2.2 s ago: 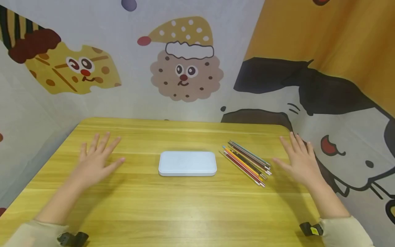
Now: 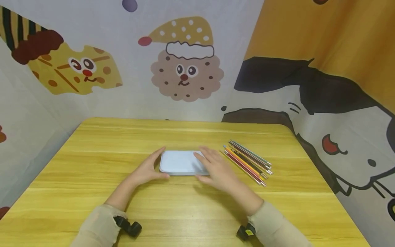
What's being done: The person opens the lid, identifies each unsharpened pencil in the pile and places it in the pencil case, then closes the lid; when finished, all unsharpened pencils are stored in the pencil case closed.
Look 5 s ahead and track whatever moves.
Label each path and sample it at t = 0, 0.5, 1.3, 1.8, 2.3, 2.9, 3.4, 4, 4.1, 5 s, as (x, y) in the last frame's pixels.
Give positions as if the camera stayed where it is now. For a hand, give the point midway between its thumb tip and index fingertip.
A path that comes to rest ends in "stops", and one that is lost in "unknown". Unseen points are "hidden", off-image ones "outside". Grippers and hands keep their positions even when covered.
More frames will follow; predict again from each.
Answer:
right hand: (196, 165) (188, 168) (189, 166) (186, 163) (186, 164) (186, 163) (188, 161) (190, 159) (190, 158) (191, 142)

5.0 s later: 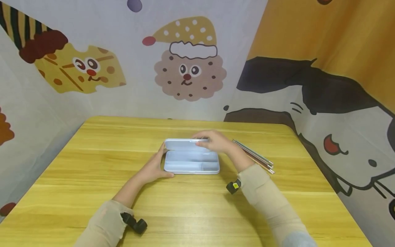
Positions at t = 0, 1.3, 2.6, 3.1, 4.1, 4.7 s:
right hand: (194, 141) (195, 131) (240, 152) (247, 167) (249, 175) (250, 173)

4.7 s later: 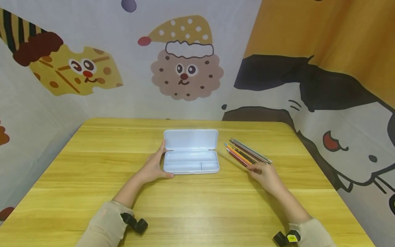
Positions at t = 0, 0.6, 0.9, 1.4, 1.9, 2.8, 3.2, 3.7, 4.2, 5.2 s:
thin dull yellow pencil: (238, 166) (232, 159) (223, 156) (206, 154) (194, 155) (191, 160) stops
right hand: (250, 172) (246, 166) (237, 162) (221, 157) (208, 156) (202, 160) (202, 161) (207, 158) (226, 158) (253, 165)

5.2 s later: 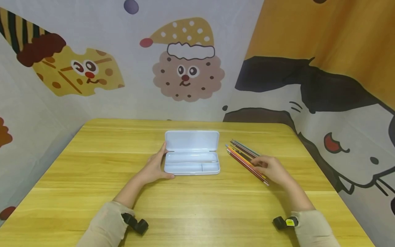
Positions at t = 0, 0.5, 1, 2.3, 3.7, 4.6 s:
bright yellow pencil with blue eraser: (246, 162) (246, 162) (246, 163) (238, 154) (197, 156) (190, 160)
right hand: (254, 166) (255, 167) (254, 168) (249, 159) (210, 157) (205, 159)

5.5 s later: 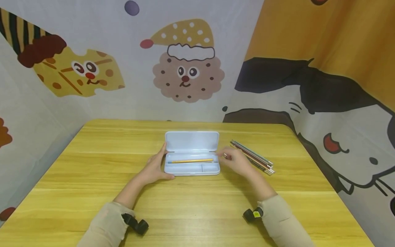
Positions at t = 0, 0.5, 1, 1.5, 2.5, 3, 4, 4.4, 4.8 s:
coral pink pencil: (244, 167) (244, 167) (244, 167) (244, 167) (241, 162) (232, 160) (201, 155) (194, 155) (191, 157)
right hand: (219, 158) (237, 163) (247, 170) (249, 171) (249, 167) (239, 165) (210, 158) (203, 158) (200, 158)

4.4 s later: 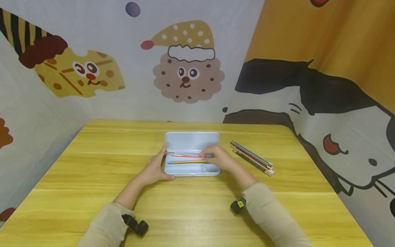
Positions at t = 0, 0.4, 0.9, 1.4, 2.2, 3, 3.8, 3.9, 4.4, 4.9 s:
red pencil with white eraser: (241, 172) (241, 172) (241, 172) (241, 172) (241, 172) (240, 173) (241, 171) (241, 170) (238, 166) (221, 161)
right hand: (203, 159) (200, 159) (200, 160) (206, 159) (235, 164) (245, 174) (248, 175) (248, 174) (246, 169) (229, 165)

